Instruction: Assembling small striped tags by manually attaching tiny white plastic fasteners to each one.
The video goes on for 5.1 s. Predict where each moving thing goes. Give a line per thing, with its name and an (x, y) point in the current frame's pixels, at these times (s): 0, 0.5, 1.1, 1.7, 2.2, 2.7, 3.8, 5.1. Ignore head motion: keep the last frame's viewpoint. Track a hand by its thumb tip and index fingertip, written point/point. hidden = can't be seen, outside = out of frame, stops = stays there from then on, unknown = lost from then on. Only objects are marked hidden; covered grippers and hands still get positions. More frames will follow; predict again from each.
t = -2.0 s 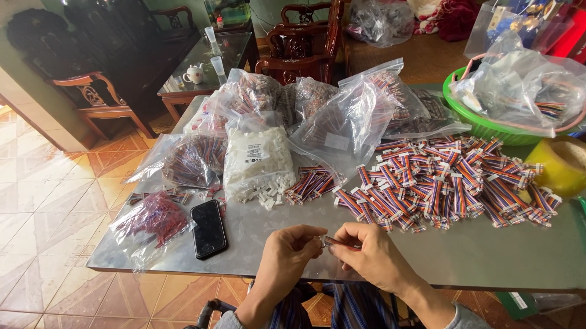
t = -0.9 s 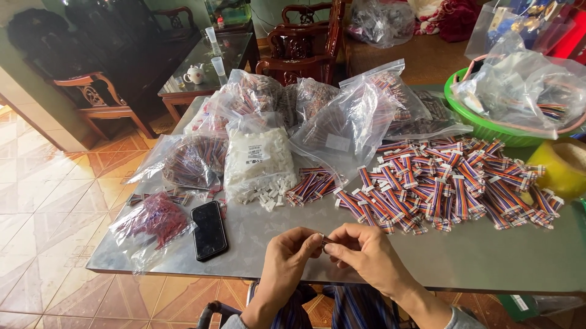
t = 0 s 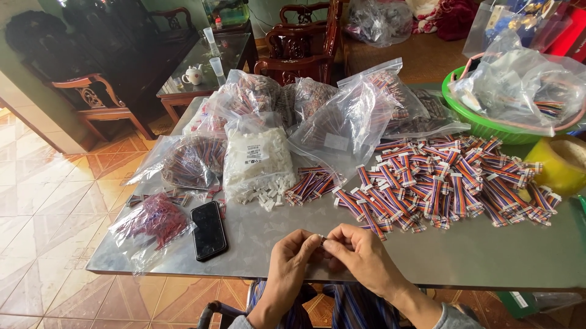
striped ribbon cable: (331, 245) (331, 243) (359, 217) hidden hidden hidden hidden hidden
striped ribbon cable: hidden hidden hidden (329, 214) (331, 247) (332, 267) (342, 232) (337, 237)
tiny white plastic connector: (323, 239) (324, 234) (348, 205) hidden hidden hidden hidden hidden
left hand: (319, 236)/(322, 249) (323, 235)/(323, 249) (293, 193)/(294, 200) (330, 234)/(319, 218) (328, 260)/(323, 237) (327, 243)/(321, 246) (280, 204)/(278, 205) (315, 230)/(322, 223)
right hand: (324, 243)/(327, 253) (325, 243)/(327, 254) (351, 227)/(354, 210) (325, 234)/(323, 234) (325, 241)/(328, 243) (320, 251)/(323, 258) (334, 233)/(335, 242) (330, 237)/(329, 243)

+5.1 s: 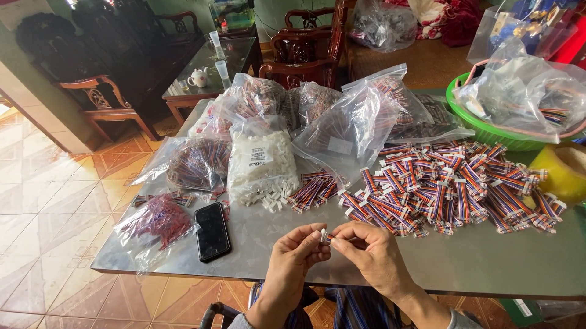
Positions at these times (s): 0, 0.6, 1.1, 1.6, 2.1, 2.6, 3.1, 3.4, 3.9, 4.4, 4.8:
striped ribbon cable: (341, 241) (343, 246) (342, 246) (343, 245) (340, 243) (340, 243) (338, 247) (333, 249) (331, 249) (366, 221) hidden
tiny white plastic connector: (323, 236) (330, 242) (325, 242) (327, 241) (326, 242) (328, 241) (327, 242) (328, 241) (326, 240) (351, 213) hidden
left hand: (319, 233)/(325, 227) (325, 241)/(330, 233) (321, 244)/(328, 237) (323, 245)/(329, 237) (324, 243)/(328, 234) (324, 242)/(330, 233) (324, 235)/(327, 246) (326, 239)/(328, 251) (322, 237)/(323, 252) (304, 206)/(299, 190) (293, 196)/(297, 197)
right hand: (333, 241)/(333, 247) (336, 244)/(335, 254) (334, 247)/(334, 252) (331, 245)/(333, 254) (331, 246)/(335, 255) (331, 245)/(334, 252) (330, 244)/(328, 251) (327, 245)/(327, 254) (323, 247)/(326, 258) (358, 224)/(366, 206) (355, 232)/(359, 216)

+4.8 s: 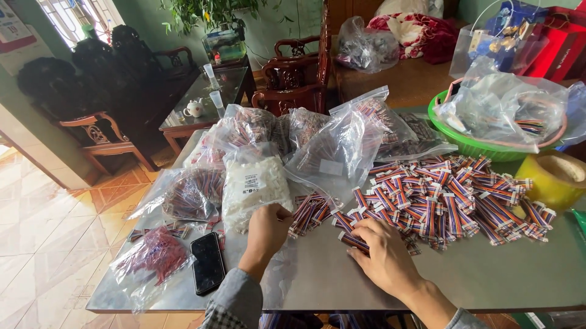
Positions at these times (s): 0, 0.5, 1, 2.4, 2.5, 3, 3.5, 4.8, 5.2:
striped ribbon cable: (286, 218) (325, 240) (329, 271) (331, 265) (333, 262) (334, 262) (334, 260) (335, 270) (334, 270)
left hand: (286, 221)/(290, 221) (327, 264)/(314, 248) (329, 293)/(322, 268) (311, 256)/(309, 252) (291, 242)/(279, 239) (279, 236)/(277, 239) (312, 259)/(313, 258) (317, 271)/(324, 259) (314, 269)/(322, 261)
right hand: (349, 253)/(352, 236) (321, 260)/(319, 259) (323, 264)/(323, 264) (326, 263)/(323, 268) (328, 260)/(327, 267) (327, 259)/(327, 268) (327, 261)/(323, 266) (330, 270)/(333, 283) (326, 271)/(326, 279)

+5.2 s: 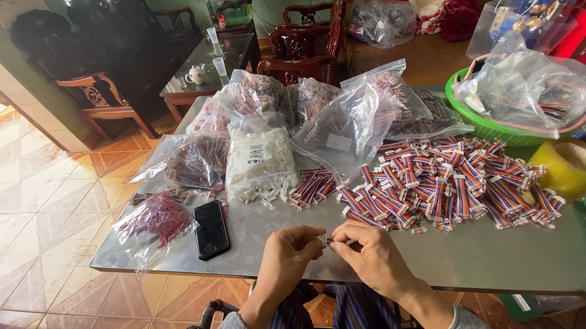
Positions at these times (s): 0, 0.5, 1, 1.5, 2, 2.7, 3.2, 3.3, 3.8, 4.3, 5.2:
striped ribbon cable: (341, 243) (340, 242) (337, 241) (333, 245) (333, 243) (365, 217) hidden hidden hidden hidden hidden
striped ribbon cable: hidden hidden hidden hidden hidden hidden hidden hidden (305, 184) (335, 224) (337, 269)
tiny white plastic connector: (325, 241) (325, 239) (324, 239) (327, 239) (325, 237) (348, 210) hidden hidden hidden hidden hidden
left hand: (320, 242)/(328, 235) (322, 240)/(330, 233) (320, 234)/(326, 237) (325, 236)/(327, 246) (319, 232)/(318, 248) (316, 196)/(300, 187) (289, 188)/(292, 196) (293, 189)/(293, 190) (303, 201)/(307, 202) (331, 246)/(332, 251) (332, 245)/(331, 248)
right hand: (333, 244)/(333, 252) (331, 247)/(338, 255) (328, 245)/(332, 253) (327, 240)/(330, 251) (325, 243)/(326, 252) (358, 224)/(367, 204) (358, 222)/(365, 205) (358, 222)/(365, 205) (353, 213)/(365, 198) (326, 240)/(328, 246) (326, 253)/(327, 260)

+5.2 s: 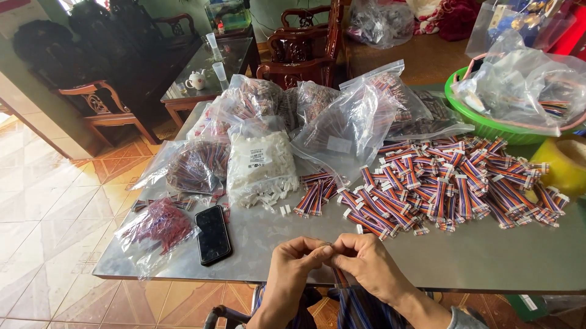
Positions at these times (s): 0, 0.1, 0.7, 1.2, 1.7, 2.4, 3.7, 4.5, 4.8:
striped ribbon cable: (339, 272) (340, 273) (340, 240) (339, 243) (341, 238) (341, 241) (344, 249) stops
tiny white plastic connector: hidden hidden (283, 209) (278, 209) (294, 218) (322, 236) (331, 246) stops
left hand: (332, 248)/(332, 251) (333, 250)/(330, 253) (286, 217)/(284, 205) (285, 210)/(284, 204) (309, 241)/(316, 234) (316, 233)/(323, 227) (327, 248)/(331, 238) (327, 247)/(332, 240) (327, 248)/(334, 242)
right hand: (327, 257)/(328, 263) (326, 259)/(329, 267) (333, 239)/(333, 246) (332, 240)/(333, 248) (333, 236)/(329, 240) (334, 242)/(331, 247) (337, 248)/(340, 254) (336, 249)/(336, 249) (332, 248)/(338, 256)

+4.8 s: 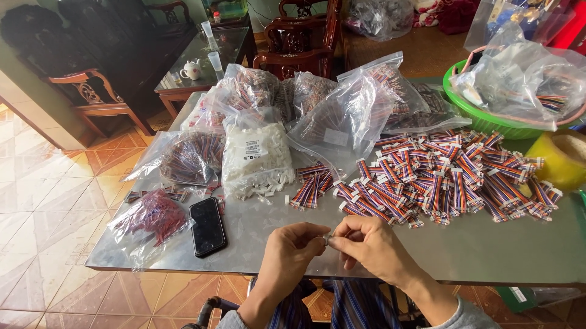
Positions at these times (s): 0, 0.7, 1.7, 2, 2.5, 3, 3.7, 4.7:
striped ribbon cable: (340, 239) (338, 239) (332, 240) (330, 239) (331, 238) (357, 215) hidden hidden
striped ribbon cable: hidden hidden hidden hidden hidden hidden (321, 187) (328, 258)
tiny white plastic connector: (327, 238) (325, 236) (323, 234) (323, 232) (324, 231) (343, 206) hidden hidden
left hand: (324, 241)/(331, 235) (321, 239)/(328, 232) (319, 231)/(320, 244) (319, 229)/(322, 244) (319, 230)/(319, 246) (311, 210)/(309, 206) (319, 206)/(308, 183) (325, 234)/(324, 238)
right hand: (329, 241)/(334, 249) (329, 242)/(333, 249) (325, 238)/(325, 247) (324, 236)/(326, 248) (320, 240)/(322, 250) (345, 216)/(348, 221) (339, 216)/(340, 209) (318, 243)/(318, 252)

